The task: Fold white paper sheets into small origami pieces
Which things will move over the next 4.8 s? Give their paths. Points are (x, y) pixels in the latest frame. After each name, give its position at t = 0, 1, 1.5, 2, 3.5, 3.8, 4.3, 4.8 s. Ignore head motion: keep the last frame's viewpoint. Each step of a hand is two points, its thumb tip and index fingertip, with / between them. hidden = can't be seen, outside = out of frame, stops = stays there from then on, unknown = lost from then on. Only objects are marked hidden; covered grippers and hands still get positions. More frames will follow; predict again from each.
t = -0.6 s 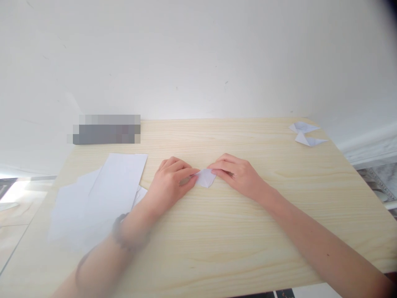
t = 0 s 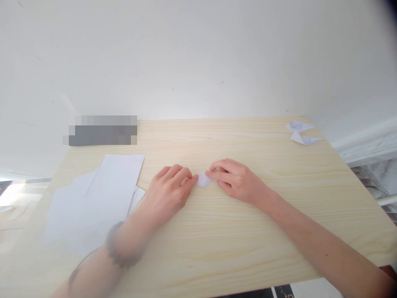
left hand: (191, 184)/(196, 180) (200, 180)/(201, 179) (197, 176)/(198, 177) (196, 172)/(195, 176) (200, 177)/(200, 177) (202, 181)/(202, 181) (194, 169)/(199, 170) (202, 183)/(204, 183)
right hand: (219, 177)/(207, 178) (211, 180)/(209, 177) (211, 175)/(210, 178) (214, 171)/(212, 177) (214, 178)/(217, 183) (212, 181)/(216, 187) (215, 181)/(221, 187) (213, 183)/(216, 188)

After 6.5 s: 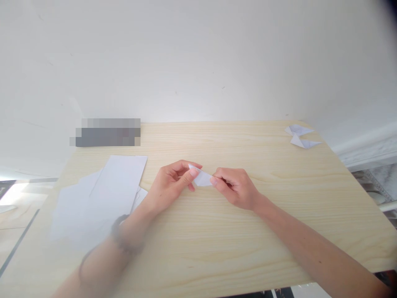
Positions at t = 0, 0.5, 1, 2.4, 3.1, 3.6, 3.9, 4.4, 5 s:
left hand: (198, 172)/(201, 172) (203, 177)/(202, 174) (202, 174)/(208, 172) (204, 181)/(203, 166) (199, 181)/(201, 170) (199, 172)/(205, 167) (200, 172)/(202, 168) (204, 178)/(207, 178) (204, 176)/(205, 173)
right hand: (214, 181)/(219, 190) (212, 182)/(216, 188) (207, 188)/(210, 187) (213, 178)/(214, 176) (216, 178)/(206, 178) (216, 179)/(205, 179) (215, 181)/(207, 178) (211, 178)/(210, 177) (212, 175)/(212, 174)

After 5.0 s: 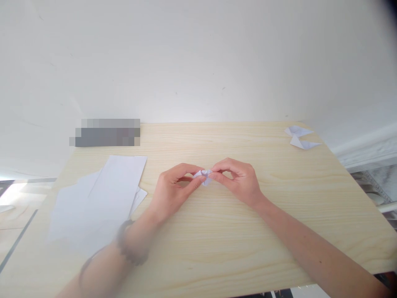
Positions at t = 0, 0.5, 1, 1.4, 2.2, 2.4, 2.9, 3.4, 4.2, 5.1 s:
small folded white paper: (205, 176) (202, 180) (203, 182) (204, 178) (205, 185) (206, 186) (205, 188) (202, 175) stops
left hand: (204, 177)/(205, 174) (203, 179)/(204, 179) (202, 175)/(202, 174) (208, 182)/(205, 183) (206, 179)/(208, 181) (205, 182)/(208, 186) (205, 180)/(204, 181) (193, 167)/(194, 167) (190, 173)/(198, 167) (196, 181)/(198, 178)
right hand: (212, 176)/(212, 175) (209, 180)/(208, 181) (209, 180)/(209, 179) (211, 175)/(210, 179) (211, 180)/(208, 179) (212, 180)/(209, 182) (211, 181)/(209, 183) (216, 170)/(215, 170) (214, 179)/(211, 177) (215, 178)/(213, 181)

